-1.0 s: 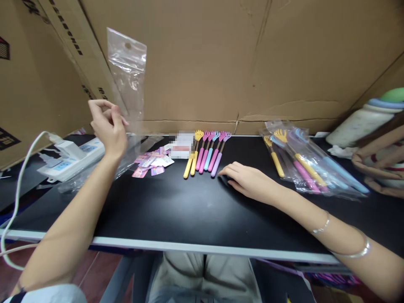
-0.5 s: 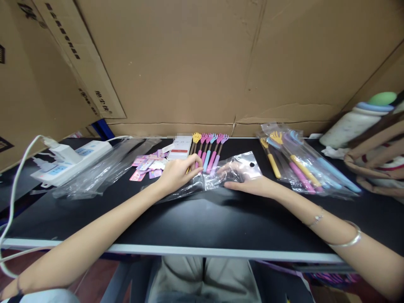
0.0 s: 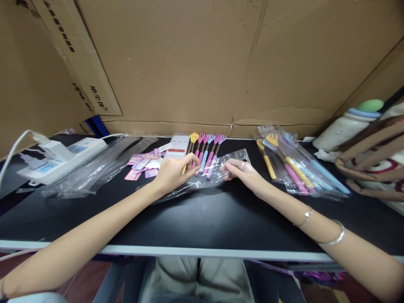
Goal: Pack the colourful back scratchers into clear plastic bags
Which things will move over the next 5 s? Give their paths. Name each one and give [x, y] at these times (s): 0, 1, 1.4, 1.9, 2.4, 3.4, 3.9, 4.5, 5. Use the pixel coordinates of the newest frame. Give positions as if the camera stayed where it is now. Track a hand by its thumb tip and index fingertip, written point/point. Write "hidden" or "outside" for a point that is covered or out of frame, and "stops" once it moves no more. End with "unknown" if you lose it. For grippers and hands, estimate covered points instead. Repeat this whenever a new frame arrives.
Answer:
clear plastic bag: [203, 178] [204, 181] [204, 181] [207, 183] [209, 183] [191, 140] [172, 142] [181, 176] [183, 177]
left hand: [197, 166]/[195, 167] [201, 175]/[204, 175] [201, 173]/[204, 173] [203, 181]/[208, 178] [204, 185]/[211, 182] [206, 171]/[205, 146] [203, 176]/[212, 164] [211, 194]/[217, 172] [207, 187]/[211, 169]
right hand: [224, 164]/[222, 172] [224, 164]/[224, 171] [226, 163]/[223, 163] [232, 156]/[235, 161] [244, 147]/[236, 154] [219, 185]/[215, 173] [225, 165]/[222, 157] [221, 177]/[217, 171] [222, 171]/[219, 164]

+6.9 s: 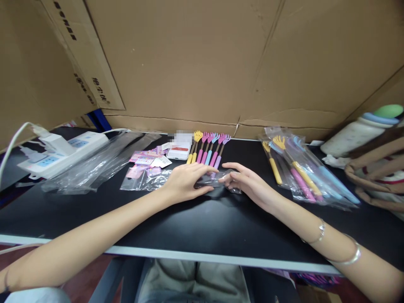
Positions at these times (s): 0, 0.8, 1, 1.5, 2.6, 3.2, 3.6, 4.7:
clear plastic bag: [180, 178] [181, 178] [182, 177] [181, 178] [182, 178] [178, 175] [175, 171] [170, 177]
purple back scratcher: [220, 155] [220, 155] [225, 156] [241, 161] [252, 142] [249, 153] [248, 168] [235, 175]
left hand: [211, 186]/[215, 173] [210, 186]/[215, 174] [210, 185]/[215, 175] [210, 185]/[215, 175] [207, 184]/[213, 171] [206, 178]/[208, 166] [201, 174]/[203, 160] [203, 181]/[206, 167]
right hand: [229, 173]/[222, 166] [225, 184]/[211, 173] [225, 182]/[215, 178] [242, 170]/[242, 165] [249, 158]/[247, 149] [256, 161]/[259, 158] [258, 176]/[258, 171] [248, 182]/[245, 180]

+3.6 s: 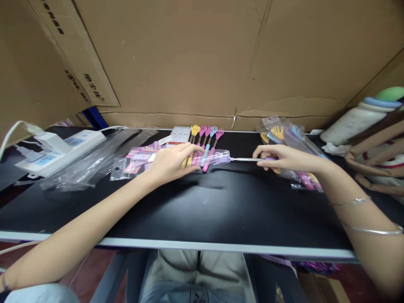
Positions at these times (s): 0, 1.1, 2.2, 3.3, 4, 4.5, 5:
clear plastic bag: [172, 164] [166, 170] [167, 170] [175, 163] [174, 169] [182, 171] [183, 163]
purple back scratcher: [246, 159] [233, 166] [232, 167] [227, 162] [225, 168] [224, 171] [223, 163]
left hand: [198, 166]/[200, 151] [201, 172]/[203, 159] [200, 173]/[204, 160] [200, 168]/[200, 151] [202, 171]/[208, 160] [207, 178]/[215, 169] [200, 171]/[204, 154]
right hand: [256, 165]/[256, 161] [246, 171]/[243, 170] [244, 172]/[242, 170] [239, 165]/[237, 164] [233, 171]/[233, 167] [230, 174]/[231, 171] [236, 166]/[236, 163]

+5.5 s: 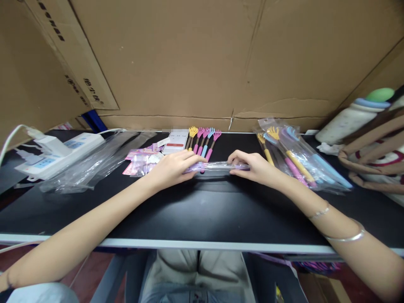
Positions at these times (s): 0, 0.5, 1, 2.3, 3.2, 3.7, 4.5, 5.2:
clear plastic bag: [182, 167] [185, 165] [186, 168] [189, 167] [192, 171] [191, 170] [187, 169] [186, 169]
purple back scratcher: [220, 167] [221, 163] [213, 167] [204, 166] [201, 169] [199, 170] [195, 167] [195, 167]
right hand: [231, 172]/[230, 166] [243, 166]/[246, 165] [234, 169]/[231, 166] [237, 167]/[232, 164] [239, 172]/[232, 169] [236, 170]/[229, 168] [234, 160]/[228, 162] [231, 159]/[232, 162]

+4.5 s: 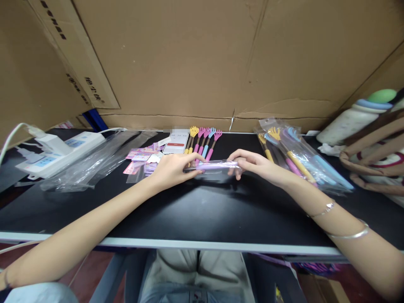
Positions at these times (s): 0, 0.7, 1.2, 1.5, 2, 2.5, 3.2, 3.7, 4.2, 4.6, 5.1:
clear plastic bag: [188, 169] [187, 169] [187, 170] [198, 159] [211, 175] [208, 164] [209, 159] stops
purple back scratcher: [196, 167] [196, 167] [196, 167] [201, 159] [212, 175] [209, 164] stops
left hand: [200, 170]/[201, 162] [201, 172]/[201, 162] [202, 170]/[202, 163] [200, 160]/[200, 156] [208, 164]/[211, 167] [209, 179]/[211, 172] [214, 193]/[208, 187] [211, 187]/[208, 185] stops
right hand: [236, 161]/[229, 163] [232, 159]/[233, 162] [234, 156]/[234, 160] [245, 165]/[240, 165] [216, 217]/[214, 218] [214, 196]/[218, 198] [215, 195]/[213, 194] [220, 190]/[217, 186] [216, 190]/[217, 186] [215, 196]/[220, 188] [220, 196]/[218, 193]

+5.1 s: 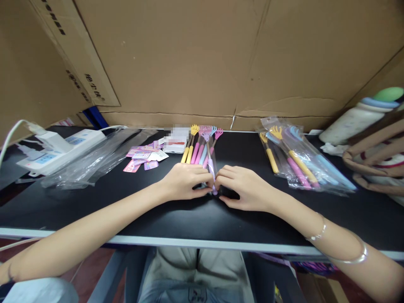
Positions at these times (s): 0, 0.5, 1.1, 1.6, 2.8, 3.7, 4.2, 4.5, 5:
clear plastic bag: [210, 158] [211, 158] [210, 156] [210, 156] [210, 152] [208, 153] [212, 156] [216, 163] [223, 153]
purple back scratcher: [211, 162] [211, 161] [211, 160] [211, 158] [210, 154] [209, 155] [212, 157] [217, 165] [225, 154]
left hand: [211, 186]/[209, 186] [212, 189]/[210, 188] [210, 186]/[208, 186] [209, 186]/[209, 186] [206, 179]/[205, 181] [208, 180]/[207, 180] [212, 179]/[212, 180] [217, 192]/[216, 193] [215, 187]/[220, 188]
right hand: [221, 195]/[219, 192] [217, 188]/[217, 190] [220, 184]/[220, 186] [220, 183]/[219, 185] [218, 179]/[220, 182] [219, 178]/[218, 179] [223, 164]/[222, 158] [222, 168]/[220, 155] [228, 166]/[226, 150]

